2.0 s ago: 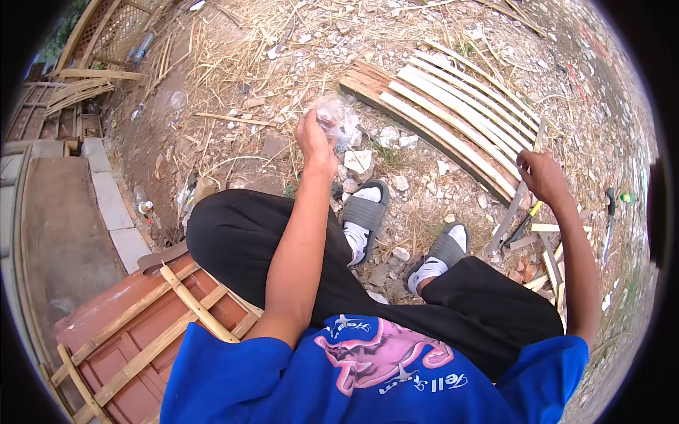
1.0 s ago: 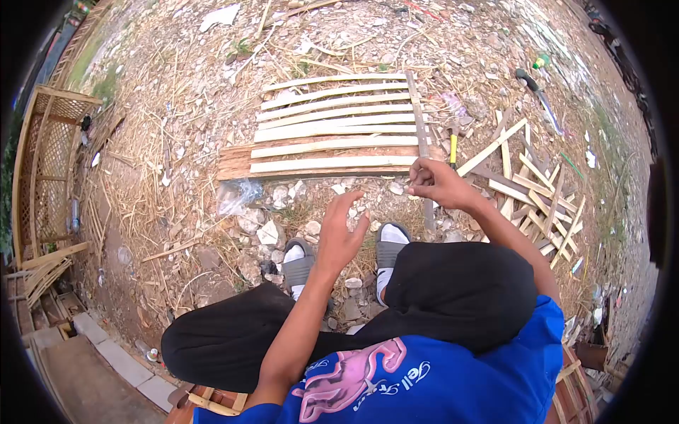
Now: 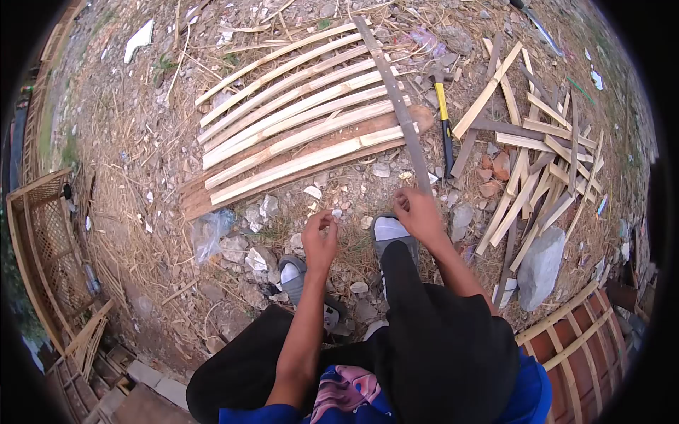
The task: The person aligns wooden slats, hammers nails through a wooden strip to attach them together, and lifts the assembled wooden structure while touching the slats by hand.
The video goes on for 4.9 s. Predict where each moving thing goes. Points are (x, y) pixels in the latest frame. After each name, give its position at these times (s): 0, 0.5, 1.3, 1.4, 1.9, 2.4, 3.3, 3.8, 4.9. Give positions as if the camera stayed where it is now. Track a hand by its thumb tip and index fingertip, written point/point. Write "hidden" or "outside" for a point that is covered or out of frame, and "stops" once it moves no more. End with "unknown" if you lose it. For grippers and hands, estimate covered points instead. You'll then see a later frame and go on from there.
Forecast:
wooden slat panel with dark cross strip: (302, 106) (302, 106) (311, 102) (311, 102) (314, 101) stops
left hand: (334, 221)/(331, 212) (320, 175)/(318, 161) (331, 161)/(328, 148) (331, 159)/(328, 147) (331, 160)/(328, 146) (330, 160)/(329, 145) (329, 165)/(328, 151) stops
right hand: (397, 202)/(398, 194) (386, 195)/(388, 190) (408, 171)/(411, 168) (408, 170)/(411, 168) (407, 175)/(410, 172) (407, 174)/(411, 173) (406, 177)/(410, 175) (402, 179)/(405, 177) (399, 181)/(402, 180)

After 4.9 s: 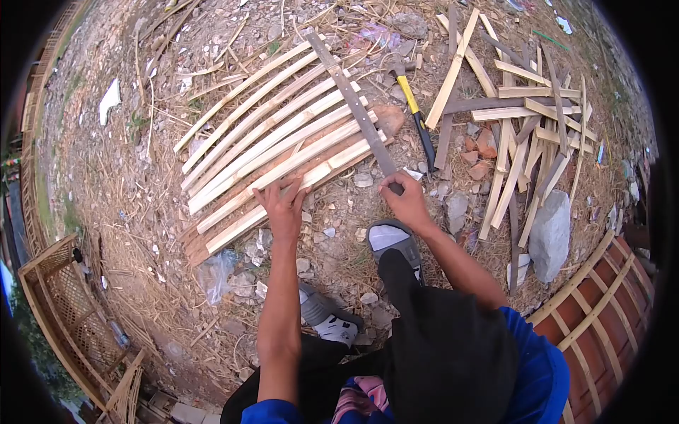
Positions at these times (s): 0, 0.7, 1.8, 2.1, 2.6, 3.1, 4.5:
left hand: (305, 191)/(302, 178) (306, 190)/(301, 177) (384, 159)/(371, 135) (384, 158)/(372, 134) (382, 160)/(371, 135) (376, 149)/(361, 125) (374, 141)/(372, 136)
right hand: (381, 189)/(384, 186) (381, 189)/(385, 187) (386, 188)/(385, 185) (384, 136)/(385, 130) (379, 136)/(379, 132) (377, 138)/(372, 130) (415, 141)/(416, 122)

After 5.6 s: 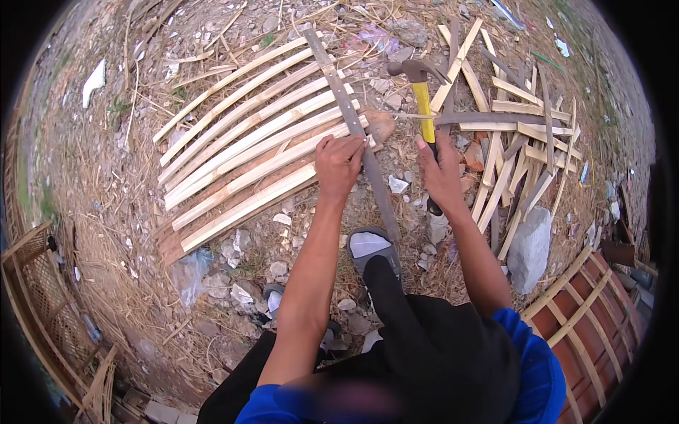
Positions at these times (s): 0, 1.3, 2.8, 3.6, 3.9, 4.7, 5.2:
yellow-handled claw hammer: (425, 117) (538, 130) (499, 139) (411, 157) (397, 168) (397, 168) (400, 162)
right hand: (416, 145)/(419, 146) (540, 154)/(555, 130) (491, 166)/(499, 149) (420, 192)/(422, 166) (410, 197)/(410, 171) (411, 197)/(411, 171) (412, 197)/(415, 168)

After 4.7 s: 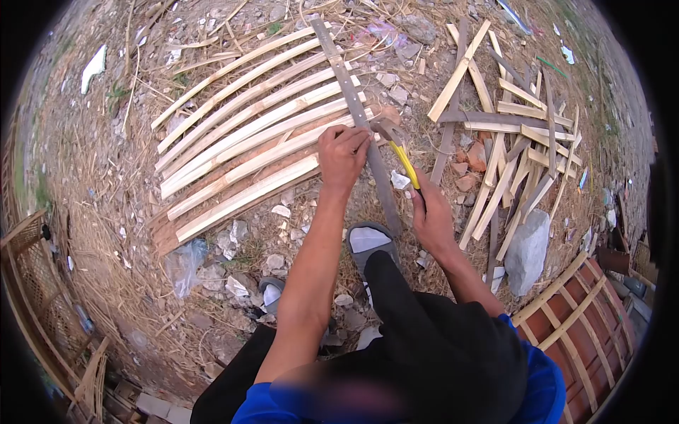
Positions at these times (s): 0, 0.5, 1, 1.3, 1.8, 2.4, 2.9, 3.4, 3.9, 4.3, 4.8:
yellow-handled claw hammer: (404, 162) (409, 156) (402, 167) (400, 165) (401, 165) (422, 162) (407, 161) (408, 160) (401, 162) (457, 122) (406, 153)
left hand: (369, 137)/(366, 131) (368, 139)/(366, 133) (366, 141)/(365, 135) (360, 148)/(356, 126) (314, 140)/(306, 119) (315, 137)/(306, 119) (315, 137)/(307, 118) (312, 137)/(303, 119) stops
right hand: (415, 193)/(417, 166) (417, 193)/(422, 163) (412, 198)/(413, 173) (410, 199)/(412, 175) (410, 196)/(413, 176) (414, 193)/(421, 185) (386, 197)/(404, 191) (404, 192)/(409, 188) (409, 191)/(413, 183) (442, 172)/(440, 156) (416, 184)/(417, 173)

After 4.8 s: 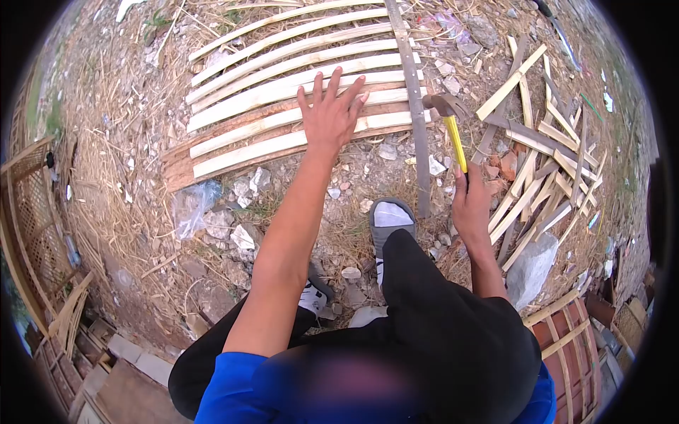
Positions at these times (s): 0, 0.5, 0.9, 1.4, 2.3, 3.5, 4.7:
wooden slat panel with dark cross strip: (309, 69) (309, 69) (309, 69) (309, 69) (309, 69) (320, 74) (141, 40)
yellow-handled claw hammer: (455, 140) (489, 146) (458, 149) (444, 149) (461, 155) (465, 153) (439, 173)
right hand: (459, 172)/(461, 163) (475, 174)/(479, 159) (458, 176)/(464, 164) (448, 173)/(454, 163) (456, 178)/(460, 176) (458, 178)/(460, 177) (502, 157)/(500, 131)

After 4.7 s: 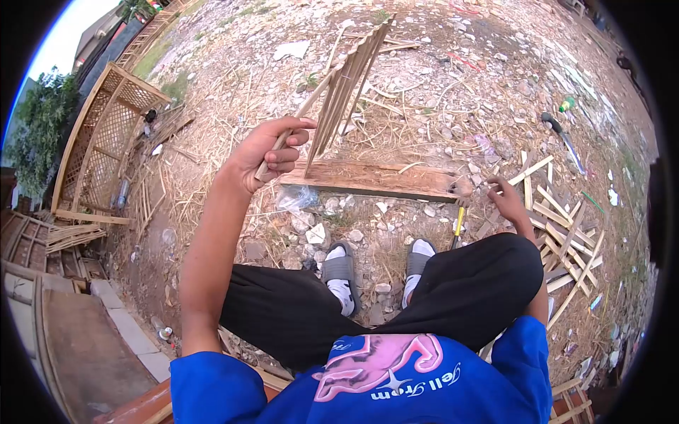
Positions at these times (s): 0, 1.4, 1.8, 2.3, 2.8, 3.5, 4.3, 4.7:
wooden slat panel with dark cross strip: (345, 87) (395, 111) (398, 150) (396, 149) (402, 134) (428, 163) stops
pale wooden slat: hidden (399, 148) (406, 179) (408, 179) (415, 168) (450, 203) stops
yellow-handled claw hammer: (459, 222) (459, 222) (459, 222) (459, 221) (474, 227) (459, 240) (396, 185) (394, 178)
left hand: (302, 121)/(316, 126) (346, 196)/(365, 172) (356, 216)/(367, 206) (349, 207)/(354, 213) (352, 196)/(359, 204) (364, 212)/(369, 223) (376, 184)/(374, 202) (379, 189)/(375, 199)
right hand: (489, 193)/(490, 182) (461, 180)/(455, 165) (473, 237)/(478, 230) (451, 240)/(461, 236) (466, 245)/(471, 243) (456, 255)/(461, 253) (405, 197)/(407, 190) (402, 183)/(401, 193)

